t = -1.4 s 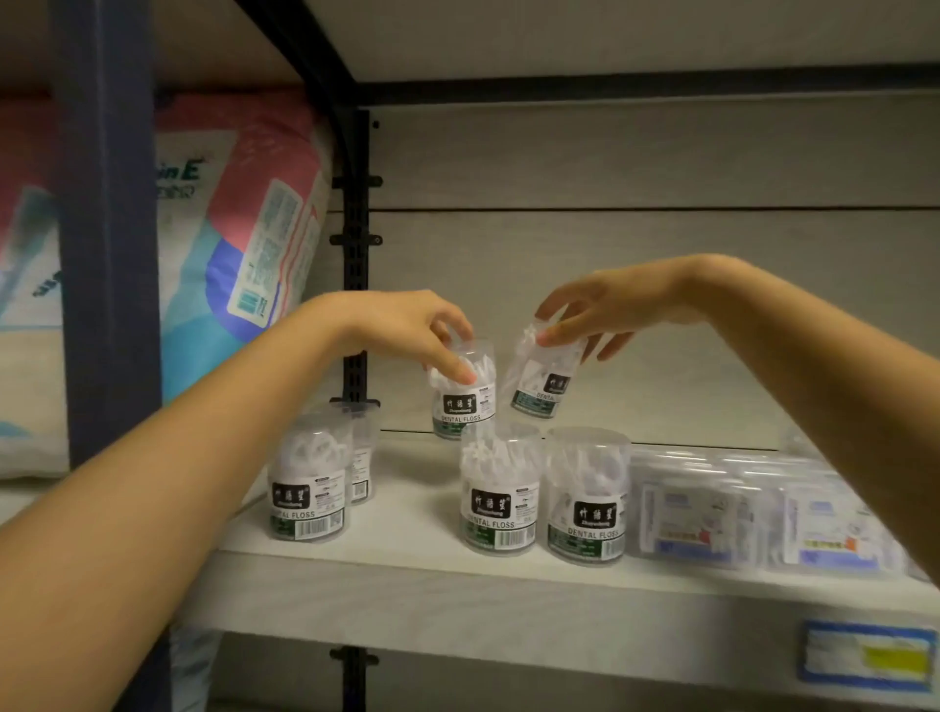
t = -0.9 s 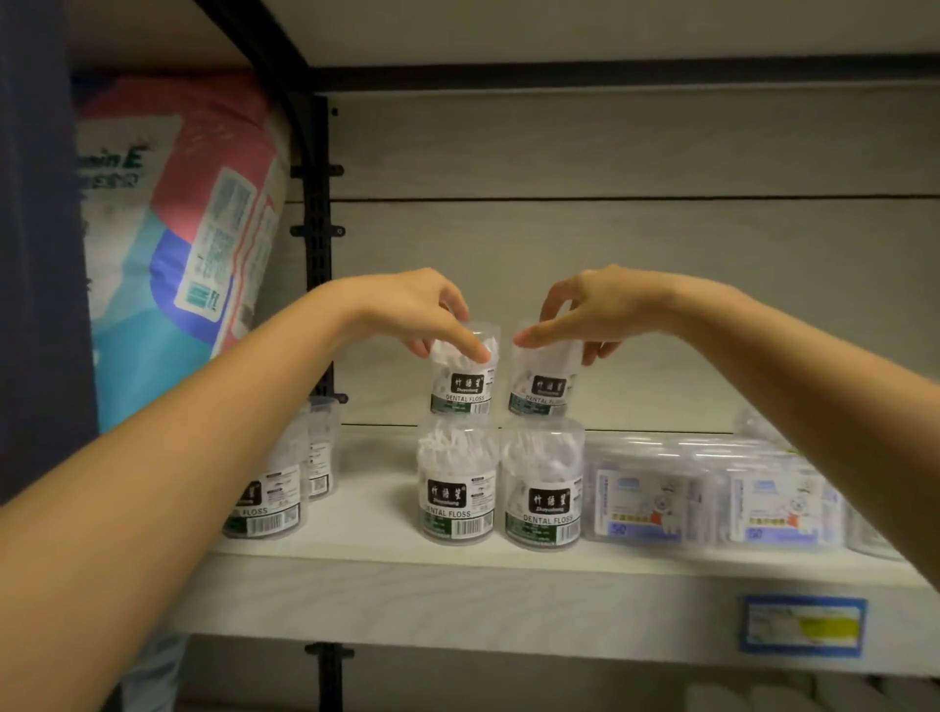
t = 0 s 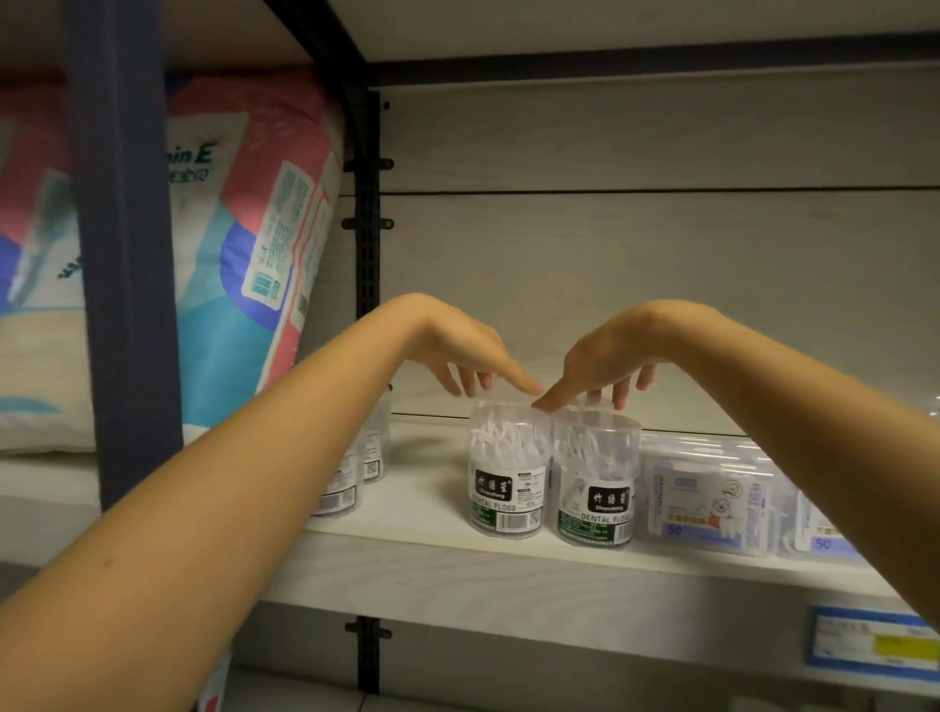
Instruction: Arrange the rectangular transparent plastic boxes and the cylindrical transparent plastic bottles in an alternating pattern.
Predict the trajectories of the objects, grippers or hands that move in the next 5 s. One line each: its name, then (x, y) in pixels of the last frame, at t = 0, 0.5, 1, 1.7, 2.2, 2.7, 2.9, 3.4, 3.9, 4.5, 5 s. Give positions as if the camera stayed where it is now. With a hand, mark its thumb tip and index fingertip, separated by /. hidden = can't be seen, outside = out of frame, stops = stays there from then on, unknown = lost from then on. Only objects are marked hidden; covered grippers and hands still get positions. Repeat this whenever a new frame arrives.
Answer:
clear cylindrical dental floss bottle with black label: (508, 404) (505, 424) (505, 424) (505, 424) (505, 424) (505, 424) (505, 424) (505, 424) (505, 424) hidden hidden
clear cylindrical dental floss bottle with black label: (338, 476) (338, 476) (317, 457) (367, 325) (522, 318) (517, 327) (515, 355) (514, 387) (507, 398) hidden hidden
clear cylindrical dental floss bottle with black label: (373, 439) hidden hidden (448, 339) (610, 336) (576, 327) (570, 351) (565, 389) (571, 400) hidden hidden
left hand: (543, 386)/(511, 378) (357, 415)/(336, 402) (305, 466)/(345, 412) (395, 317)/(364, 289) (549, 312)/(515, 247) (531, 321)/(522, 281) (526, 347)/(519, 314) (520, 392)/(524, 375) (563, 385)/(550, 381) (573, 423)/(568, 384) (783, 473)/(737, 378)
right hand: (527, 413)/(562, 399) (381, 399)/(347, 361) (366, 411)/(354, 382) (465, 318)/(446, 282) (620, 312)/(589, 273) (574, 314)/(549, 276) (573, 335)/(544, 301) (585, 401)/(541, 378) (555, 380)/(543, 380) (610, 433)/(567, 376) (876, 460)/(778, 387)

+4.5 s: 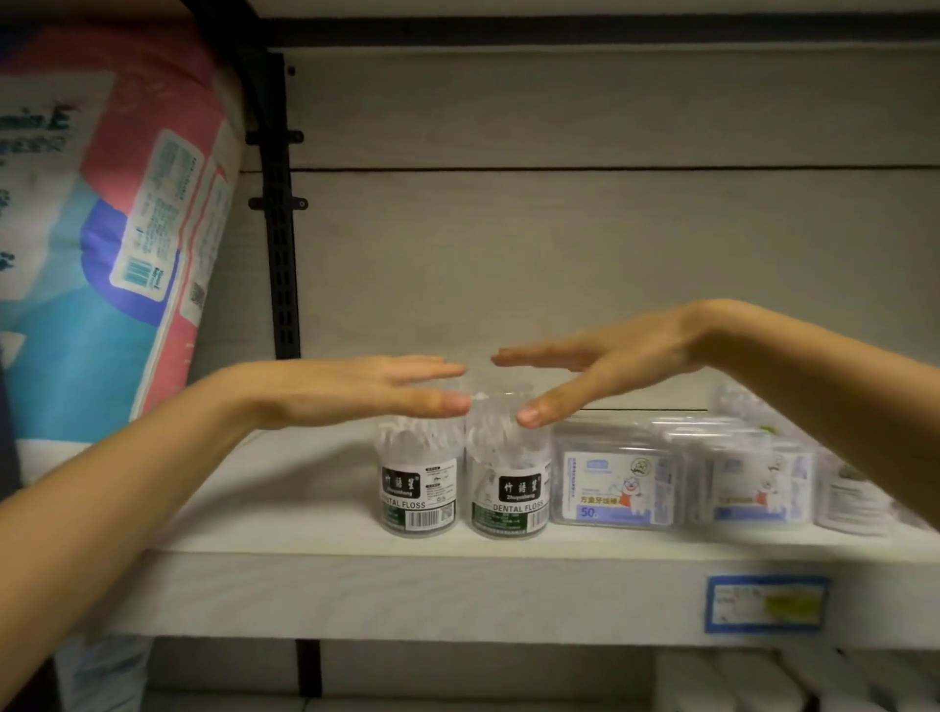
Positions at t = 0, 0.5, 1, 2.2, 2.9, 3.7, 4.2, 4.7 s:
left hand: (469, 411)/(482, 368) (670, 449)/(639, 354) (660, 479)/(609, 428) outside/(880, 369) (833, 336)/(777, 331) (817, 344)/(763, 328) (685, 466)/(643, 407) (653, 481)/(613, 416)
right hand: (514, 418)/(482, 360) (760, 429)/(681, 361) (728, 479)/(658, 398) outside (922, 326)/(852, 315) outside/(878, 317) (772, 485)/(691, 387) (741, 504)/(657, 418)

